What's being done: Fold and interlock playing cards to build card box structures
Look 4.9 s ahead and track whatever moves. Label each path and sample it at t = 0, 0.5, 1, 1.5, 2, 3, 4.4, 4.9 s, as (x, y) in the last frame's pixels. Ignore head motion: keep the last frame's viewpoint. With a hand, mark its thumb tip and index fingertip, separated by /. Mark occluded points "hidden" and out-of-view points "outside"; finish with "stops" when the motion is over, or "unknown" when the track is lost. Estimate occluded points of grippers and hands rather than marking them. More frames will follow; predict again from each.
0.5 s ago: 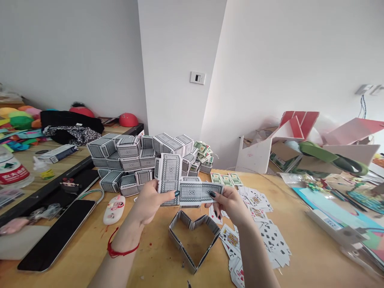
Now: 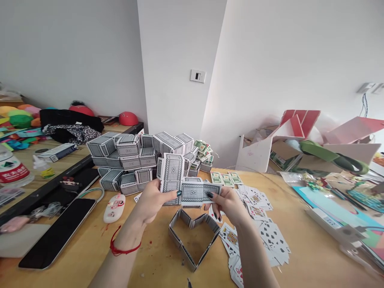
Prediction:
left hand: (181, 192)/(180, 180) (183, 194)/(183, 180) (182, 193)/(182, 179) (180, 188)/(178, 180) (180, 188)/(179, 180) (181, 191)/(183, 181) (185, 190)/(184, 182) (185, 198)/(188, 196)
right hand: (207, 193)/(210, 204) (205, 192)/(210, 210) (206, 192)/(208, 200) (207, 192)/(206, 198) (207, 189)/(202, 192) (214, 187)/(215, 196) (210, 190)/(214, 203) (205, 190)/(207, 198)

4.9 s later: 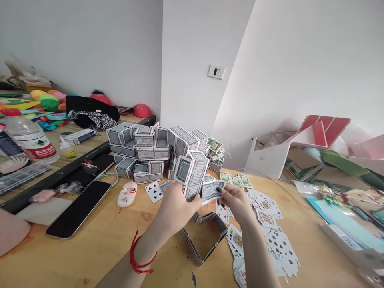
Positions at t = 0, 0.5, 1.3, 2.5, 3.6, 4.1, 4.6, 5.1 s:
interlocked folded playing card assembly: (196, 179) (193, 179) (193, 176) (196, 186) (190, 180) (178, 173) (177, 176) (175, 171)
single blue-backed playing card: (217, 189) (220, 191) (215, 192) (221, 197) (219, 194) (227, 189) (220, 193) (214, 199)
left hand: (199, 194)/(202, 192) (199, 190)/(200, 184) (203, 189)/(203, 179) (196, 189)/(197, 177) (195, 184)/(192, 176) (185, 179)/(183, 170) (180, 182)/(179, 173) (179, 179)/(179, 168)
right hand: (217, 188)/(218, 196) (221, 189)/(224, 202) (221, 191)/(218, 203) (220, 198)/(220, 199) (225, 195)/(226, 208) (235, 191)/(238, 205) (233, 206)/(229, 226) (224, 207)/(229, 225)

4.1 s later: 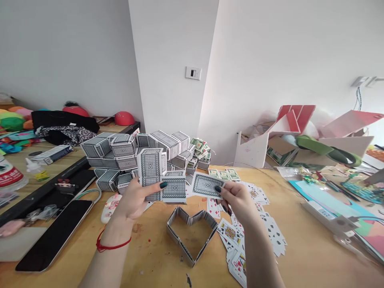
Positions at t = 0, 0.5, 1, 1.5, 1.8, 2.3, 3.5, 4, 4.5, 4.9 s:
interlocked folded playing card assembly: (158, 178) (158, 182) (155, 177) (154, 177) (157, 179) (164, 180) (166, 180) (170, 181) (175, 184) (177, 185)
single blue-backed playing card: (208, 186) (197, 192) (196, 199) (195, 198) (194, 201) (197, 200) (197, 197) (199, 196) (204, 191) (206, 192)
left hand: (165, 184)/(164, 175) (162, 187)/(161, 179) (160, 184)/(160, 173) (159, 185)/(157, 175) (162, 188)/(161, 177) (167, 190)/(166, 180) (171, 187)/(168, 177) (175, 188)/(173, 179) (175, 191)/(177, 184) (177, 193)/(180, 183)
right hand: (216, 187)/(219, 200) (209, 203)/(208, 223) (206, 204)/(210, 221) (207, 205)/(211, 217) (205, 208)/(209, 219) (208, 202)/(214, 210) (198, 195)/(204, 211) (198, 194)/(204, 209) (202, 191)/(208, 199) (204, 191)/(211, 201)

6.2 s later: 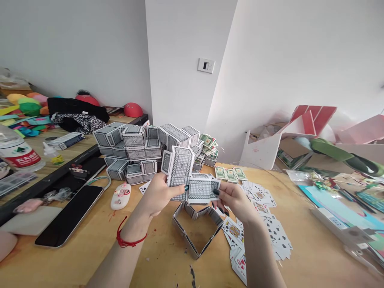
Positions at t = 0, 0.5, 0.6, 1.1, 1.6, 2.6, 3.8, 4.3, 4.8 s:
interlocked folded playing card assembly: (187, 178) (187, 179) (186, 178) (188, 176) (200, 187) (205, 187) (185, 157) (181, 162) (164, 166)
single blue-backed playing card: (211, 189) (211, 189) (210, 189) (213, 187) hidden hidden (205, 178) (209, 184) (211, 199)
left hand: (189, 186)/(191, 174) (188, 187)/(191, 176) (188, 187)/(191, 176) (192, 185)/(191, 179) (195, 195)/(202, 192) (197, 198)/(198, 204) (184, 173)/(183, 172) (186, 179)/(185, 179) (175, 179)/(176, 177)
right hand: (214, 190)/(215, 200) (211, 192)/(213, 202) (211, 191)/(214, 201) (213, 185)/(216, 198) (213, 183)/(211, 192) (206, 187)/(206, 194) (210, 184)/(205, 191) (214, 190)/(205, 185) (221, 206)/(207, 191)

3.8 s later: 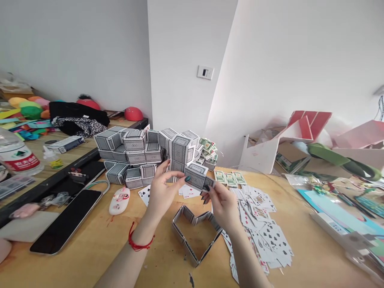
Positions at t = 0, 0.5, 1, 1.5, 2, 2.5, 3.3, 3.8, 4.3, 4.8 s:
interlocked folded playing card assembly: (185, 162) (181, 166) (165, 170) (151, 164) (171, 170) (184, 168) (185, 178) (183, 176) (185, 178) (186, 180)
single blue-backed playing card: (205, 182) (209, 188) (211, 204) (207, 199) (210, 203) (205, 195) (205, 190) (205, 189) (205, 191) (207, 192)
left hand: (184, 177)/(183, 176) (186, 184)/(185, 183) (176, 183)/(177, 181) (168, 180)/(168, 176) (182, 185)/(186, 184) (185, 185)/(180, 190) (187, 185)/(184, 174) (182, 183)/(180, 173) (185, 182)/(182, 174) (185, 186)/(184, 177)
right hand: (210, 188)/(205, 195) (214, 195)/(204, 189) (221, 210)/(207, 195) (221, 211)/(208, 196) (220, 209)/(204, 198) (209, 203)/(202, 212) (213, 188)/(215, 206) (215, 188)/(215, 205) (214, 192)/(214, 211) (217, 192)/(216, 212)

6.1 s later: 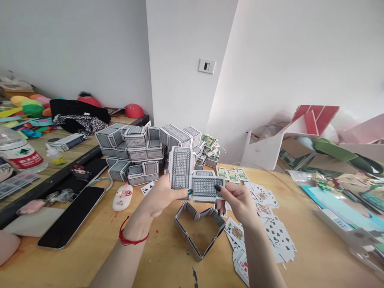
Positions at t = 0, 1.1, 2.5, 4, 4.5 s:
right hand: (219, 187)/(219, 206) (216, 188)/(220, 207) (215, 185)/(217, 201) (213, 186)/(216, 203) (211, 185)/(209, 171)

